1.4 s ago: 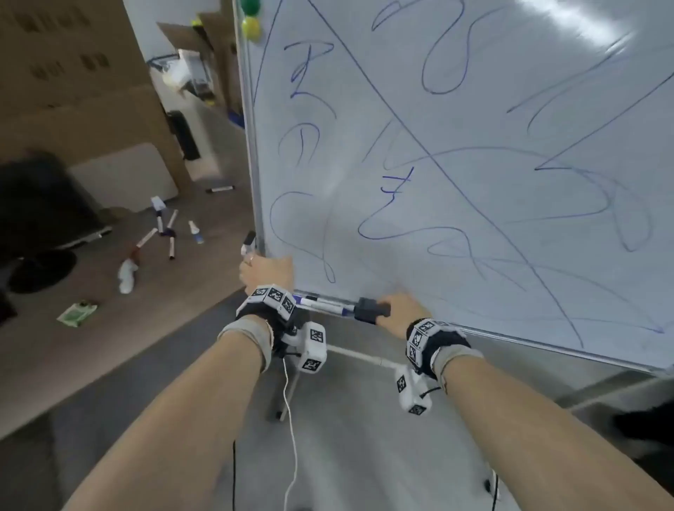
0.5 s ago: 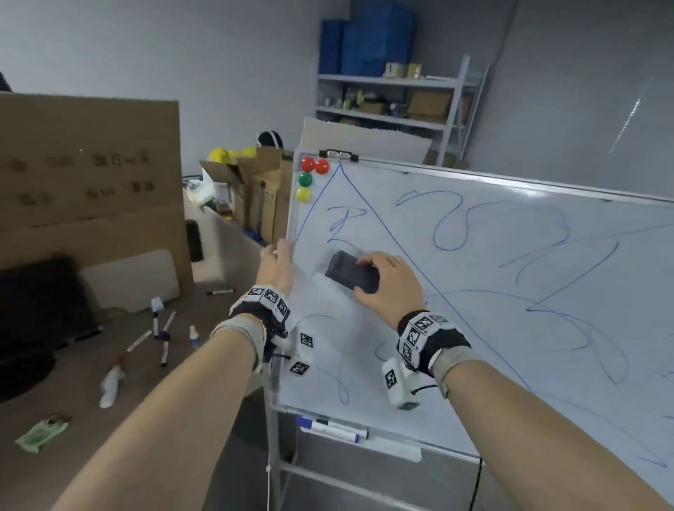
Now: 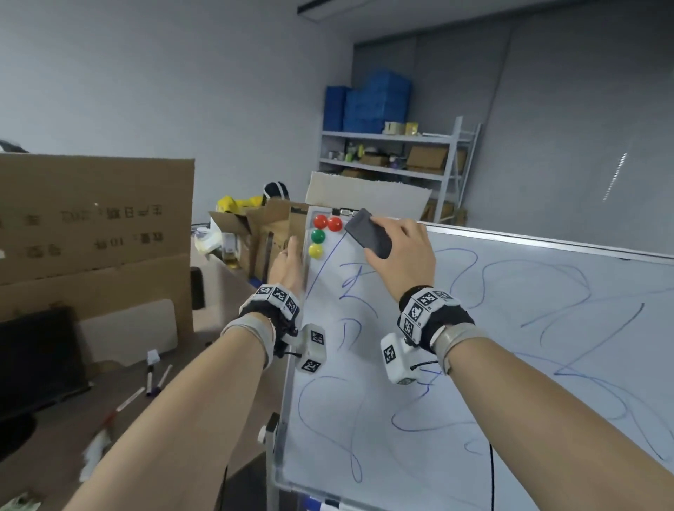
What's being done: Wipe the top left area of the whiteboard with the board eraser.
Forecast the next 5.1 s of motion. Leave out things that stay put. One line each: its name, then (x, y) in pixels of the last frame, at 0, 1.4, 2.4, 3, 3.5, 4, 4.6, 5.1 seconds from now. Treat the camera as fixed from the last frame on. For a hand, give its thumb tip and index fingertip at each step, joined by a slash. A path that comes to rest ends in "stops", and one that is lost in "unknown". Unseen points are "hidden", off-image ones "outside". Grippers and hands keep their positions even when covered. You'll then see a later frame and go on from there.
dark gray board eraser: (369, 234) (355, 246) (350, 248) (326, 284) (324, 281) (330, 273) (379, 246) (398, 251)
left hand: (296, 231)/(305, 251) (303, 231)/(314, 245) (305, 231)/(316, 244) (302, 245)/(300, 276) (300, 275)/(297, 286) (298, 274)/(303, 288) (297, 266)/(306, 289) (288, 278)/(299, 290)
right hand: (368, 251)/(376, 221) (353, 263)/(361, 236) (349, 265)/(355, 238) (329, 300)/(328, 274) (326, 299)/(324, 271) (334, 288)/(331, 260) (381, 262)/(383, 232) (403, 266)/(405, 236)

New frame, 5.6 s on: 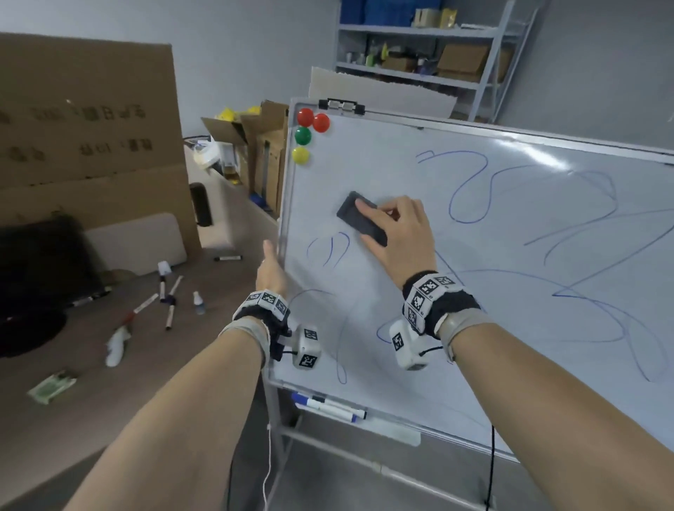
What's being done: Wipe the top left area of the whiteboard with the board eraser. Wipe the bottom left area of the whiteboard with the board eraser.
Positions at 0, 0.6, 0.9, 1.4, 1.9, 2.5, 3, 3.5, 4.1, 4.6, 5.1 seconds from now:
dark gray board eraser: (363, 219) (332, 224) (306, 273) (314, 229) (281, 361) (340, 275) (332, 378) (343, 350) (370, 296) (349, 326) (412, 279)
left hand: (265, 237)/(278, 256) (263, 264)/(273, 278) (255, 282)/(283, 298) (254, 286)/(276, 300) (253, 292)/(280, 304) (269, 301)/(272, 304) (283, 312)/(279, 308) (279, 312)/(275, 305) (280, 303)/(279, 304) (276, 302)/(277, 304) (275, 290)/(268, 309)
right hand: (368, 235)/(365, 202) (336, 242)/(334, 213) (313, 290)/(310, 255) (319, 248)/(320, 212) (294, 374)/(282, 351) (345, 290)/(349, 259) (341, 398)/(333, 369) (351, 371)/(347, 342) (374, 314)/(380, 286) (352, 345)/(354, 316) (418, 295)/(423, 264)

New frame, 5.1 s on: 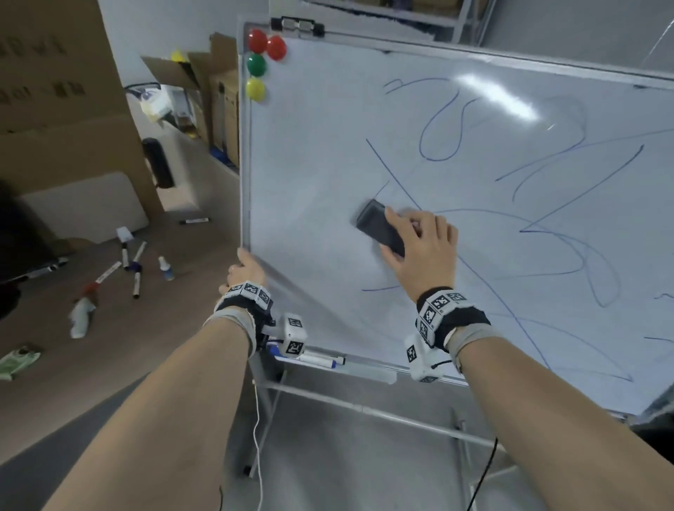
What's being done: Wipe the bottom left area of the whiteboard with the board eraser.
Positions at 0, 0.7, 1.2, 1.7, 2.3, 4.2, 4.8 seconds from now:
dark gray board eraser: (381, 228) (383, 250) (366, 340) (378, 301) (418, 287) (498, 305) (443, 364)
left hand: (239, 247)/(235, 269) (291, 310)/(249, 318) (335, 359)/(325, 367) (349, 370)/(341, 367) (355, 388)/(345, 378) (417, 411)/(404, 409) unknown
right hand: (387, 244)/(392, 211) (391, 264)/(389, 231) (380, 353)/(365, 331) (387, 316)/(382, 288) (423, 303)/(432, 276) (504, 323)/(514, 295) (458, 384)/(456, 359)

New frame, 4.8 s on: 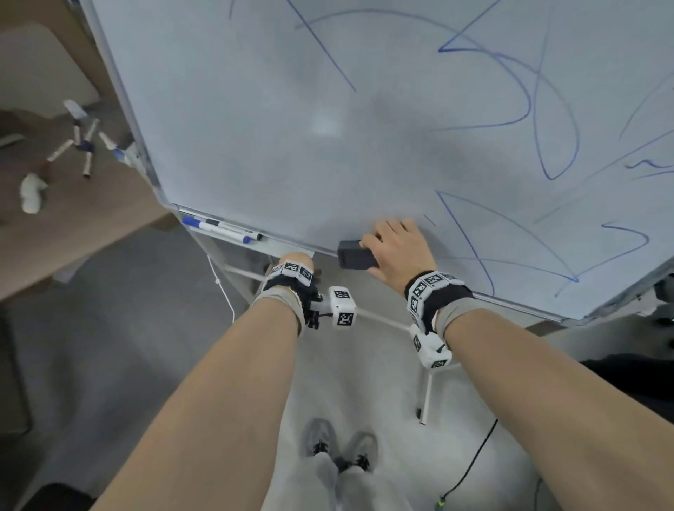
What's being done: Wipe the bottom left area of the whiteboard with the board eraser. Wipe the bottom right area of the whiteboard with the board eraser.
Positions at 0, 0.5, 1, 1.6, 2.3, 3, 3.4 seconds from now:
dark gray board eraser: (359, 255) (393, 189) (438, 185) (445, 237) (465, 263) (408, 271) (548, 211)
right hand: (374, 276)/(373, 250) (397, 210)/(413, 181) (444, 207)/(460, 174) (452, 259)/(462, 227) (470, 284)/(484, 257) (418, 291)/(419, 264) (546, 232)/(577, 207)

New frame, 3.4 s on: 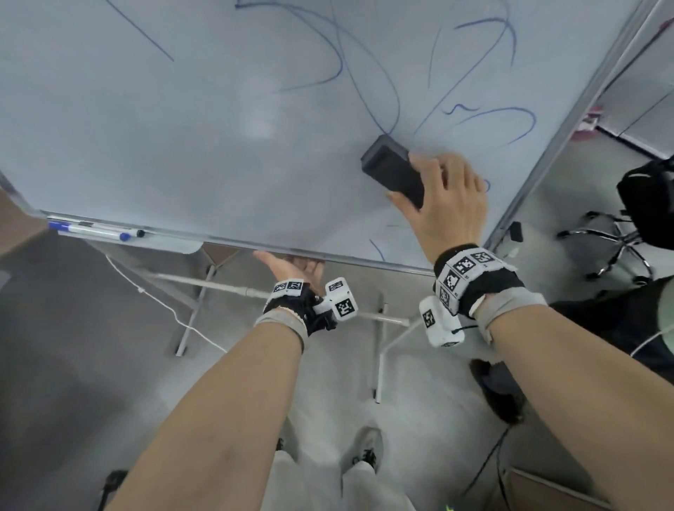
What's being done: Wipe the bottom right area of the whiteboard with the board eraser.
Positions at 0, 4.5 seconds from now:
dark gray board eraser: (393, 172) (437, 14)
left hand: (259, 244)/(301, 238) (232, 136)/(228, 184)
right hand: (394, 194)/(417, 166) (423, 51)/(468, 12)

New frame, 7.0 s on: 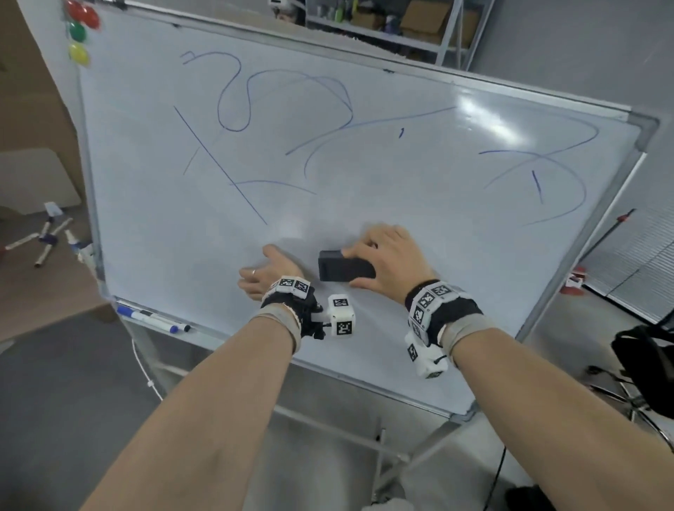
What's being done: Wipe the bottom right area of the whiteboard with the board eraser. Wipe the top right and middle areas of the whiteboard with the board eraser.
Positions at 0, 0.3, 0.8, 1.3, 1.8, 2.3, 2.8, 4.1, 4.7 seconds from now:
dark gray board eraser: (347, 267) (419, 191) (460, 199) (492, 164) (564, 203) (573, 219) (537, 131) (466, 117) (458, 113)
left hand: (265, 249)/(247, 272) (313, 229)/(279, 255) (375, 210)/(316, 241) (376, 199)/(317, 235) (359, 210)/(319, 234) (366, 206)/(327, 233) (342, 201)/(304, 226) (318, 201)/(285, 230) (275, 216)/(263, 251)
right hand: (353, 285)/(351, 252) (415, 212)/(440, 183) (452, 219)/(482, 193) (484, 182)/(518, 166) (543, 207)/(576, 220) (554, 222)/(587, 235) (516, 140)/(550, 146) (452, 135)/(484, 127) (445, 128)/(478, 117)

